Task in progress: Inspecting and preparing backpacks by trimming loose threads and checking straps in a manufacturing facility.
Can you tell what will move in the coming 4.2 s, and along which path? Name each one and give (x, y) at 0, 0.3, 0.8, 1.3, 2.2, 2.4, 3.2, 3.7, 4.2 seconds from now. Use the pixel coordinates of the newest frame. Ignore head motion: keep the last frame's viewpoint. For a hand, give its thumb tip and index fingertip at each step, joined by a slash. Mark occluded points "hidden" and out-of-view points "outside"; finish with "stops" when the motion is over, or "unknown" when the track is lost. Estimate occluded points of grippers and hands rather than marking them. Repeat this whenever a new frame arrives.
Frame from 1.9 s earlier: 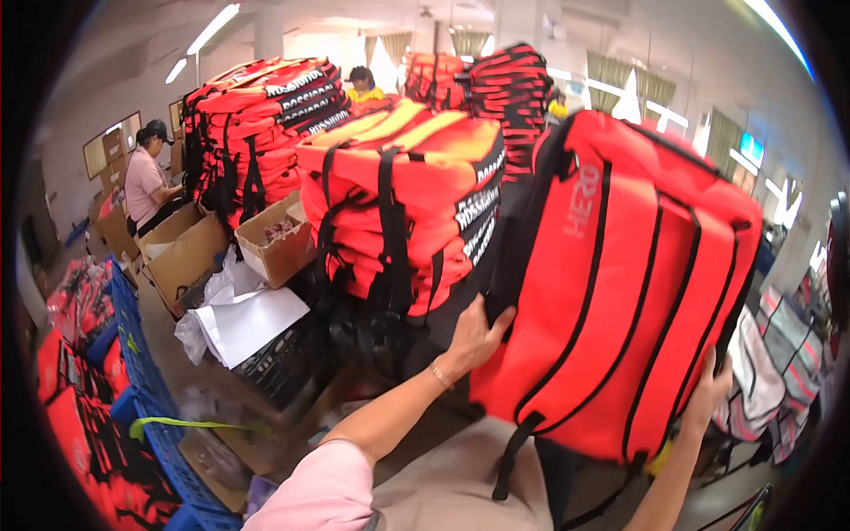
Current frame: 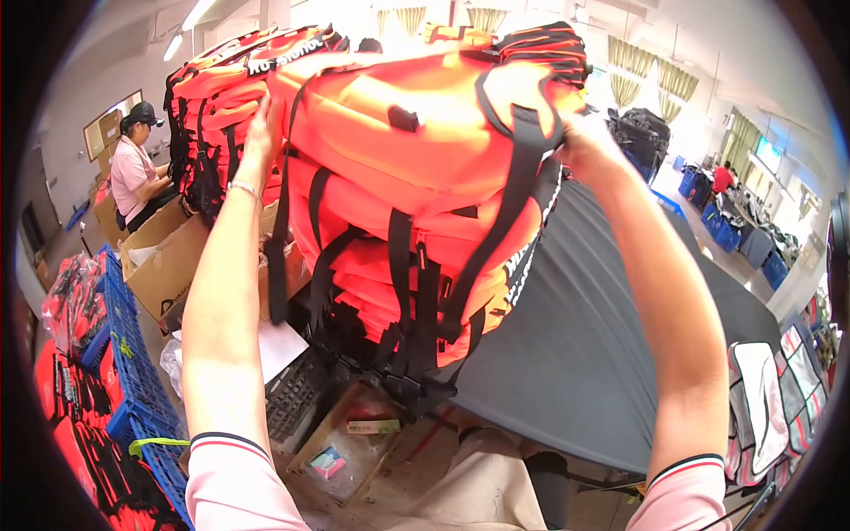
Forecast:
red HERO backpack with black straps: (418, 122) (457, 135) (460, 147) (444, 153) (462, 170) (456, 167) (439, 151) (444, 156) (449, 151)
left hand: (280, 103)/(278, 84) (311, 98)/(316, 98) (325, 112)/(328, 115) (296, 97)/(298, 104) (298, 148)/(302, 138) (316, 212)/(303, 201) (412, 277)/(381, 251) (417, 260)/(388, 235) (439, 252)/(412, 225)
right hand: (540, 107)/(541, 104) (581, 111)/(577, 111) (588, 145)/(585, 122) (574, 123)/(569, 108) (592, 188)/(596, 176) (538, 289)/(542, 278) (437, 219)/(423, 174) (440, 193)/(414, 173) (429, 197)/(420, 184)

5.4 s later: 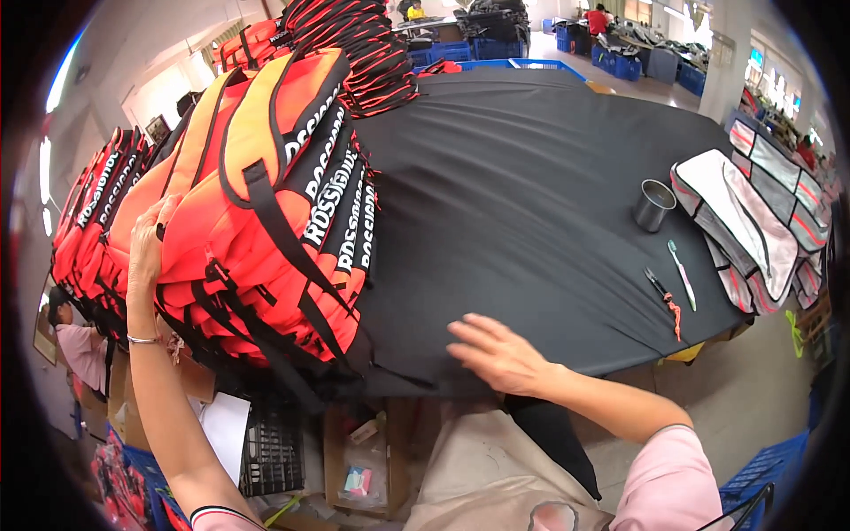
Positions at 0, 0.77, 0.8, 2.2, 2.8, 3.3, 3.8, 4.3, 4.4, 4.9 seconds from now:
red HERO backpack with black straps: (239, 153) (232, 160) (234, 159) (240, 199) (248, 216) (244, 200) (233, 186) (229, 190) (228, 188) (275, 150)
left hand: (169, 199)/(177, 196) (157, 120)/(163, 122) (156, 123)/(162, 125) (162, 200)/(165, 187) (189, 229)/(188, 216) (201, 238)/(201, 229) (162, 206)/(168, 198) (153, 234)/(173, 227) (160, 243)/(176, 237) (142, 251)/(145, 236)
right hand: (472, 365)/(457, 348) (547, 275)/(544, 258) (541, 257)/(538, 242) (232, 113)/(239, 99) (244, 154)/(248, 137) (240, 108)/(243, 95) (415, 169)/(412, 154) (563, 324)/(565, 301) (560, 321)/(564, 298) (553, 327)/(557, 305)

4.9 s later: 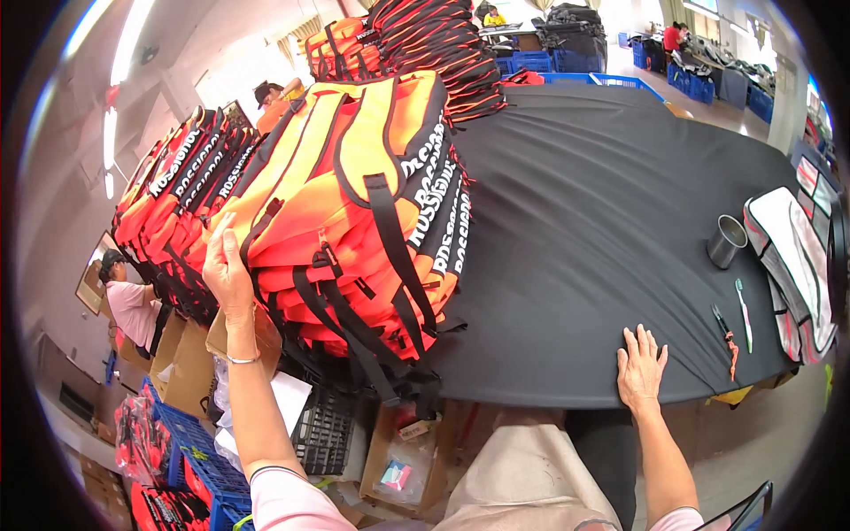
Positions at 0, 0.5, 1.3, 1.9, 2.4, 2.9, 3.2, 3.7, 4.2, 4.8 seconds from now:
white and pink zippered bag: (793, 259) (793, 259) (803, 261) (785, 239) hidden (723, 162) (708, 169) (628, 297) (565, 267) (564, 284)
left hand: (230, 230)/(234, 215) (428, 294)/(443, 266) (599, 367)/(605, 357) (616, 382)/(616, 370) (613, 382)/(615, 367) (665, 332)/(654, 285) (724, 264)/(686, 188) (617, 282)/(593, 231) (464, 278)/(468, 269) (474, 341)/(458, 326)
right hand: (624, 353)/(630, 332) (627, 352)/(632, 334) (802, 315)/(813, 305) (814, 278)/(818, 286) unknown

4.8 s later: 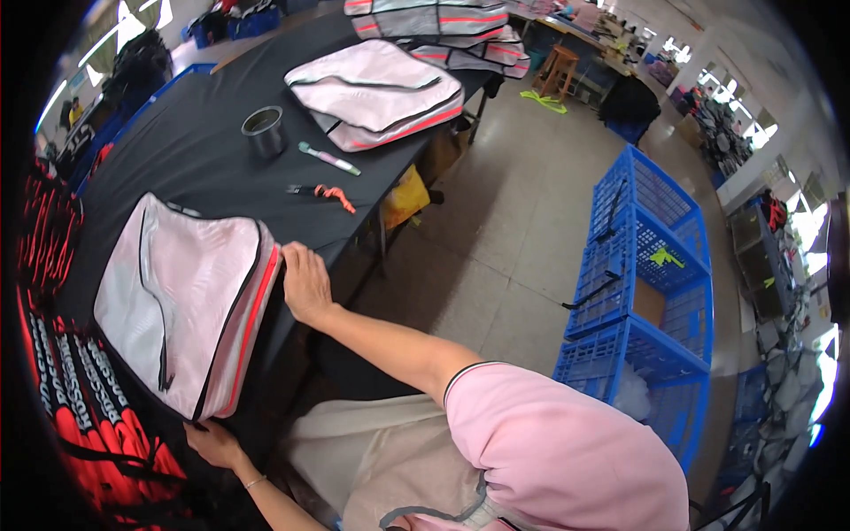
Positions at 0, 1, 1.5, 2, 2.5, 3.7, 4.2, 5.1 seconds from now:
white and pink zippered bag: (186, 305) (223, 315) (173, 298) (177, 308) (171, 294) (176, 292) (146, 286) (146, 286)
left hand: (195, 413)/(182, 416) (213, 419)/(195, 420) (211, 400)/(200, 392) (211, 396)/(200, 386) (212, 393)/(200, 382) (209, 391)/(201, 382) (213, 406)/(206, 395) unknown
right hand: (288, 268)/(284, 247) (304, 249)/(297, 227) (312, 245)/(306, 223) (313, 237)/(305, 214) (312, 239)/(303, 218) (321, 230)/(307, 218) (337, 227)/(328, 209) (332, 207)/(331, 197)

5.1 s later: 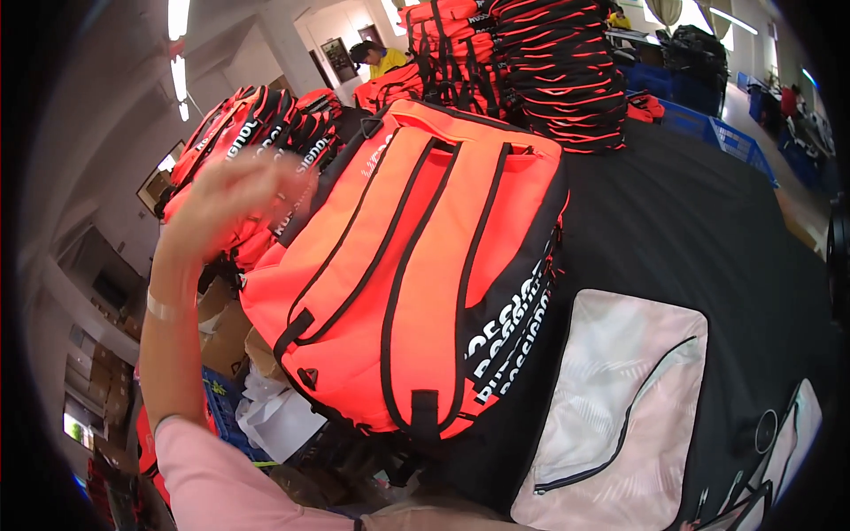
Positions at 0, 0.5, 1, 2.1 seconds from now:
red HERO backpack with black straps: (405, 259) (442, 266) (455, 288) (463, 310)
left hand: (272, 182)/(295, 183) (412, 90)/(411, 84) (413, 110)/(407, 122) (422, 144)/(418, 162)
right hand: (675, 529)/(685, 521) (452, 239)/(442, 194) (383, 266)/(372, 234) (526, 150)/(534, 161)

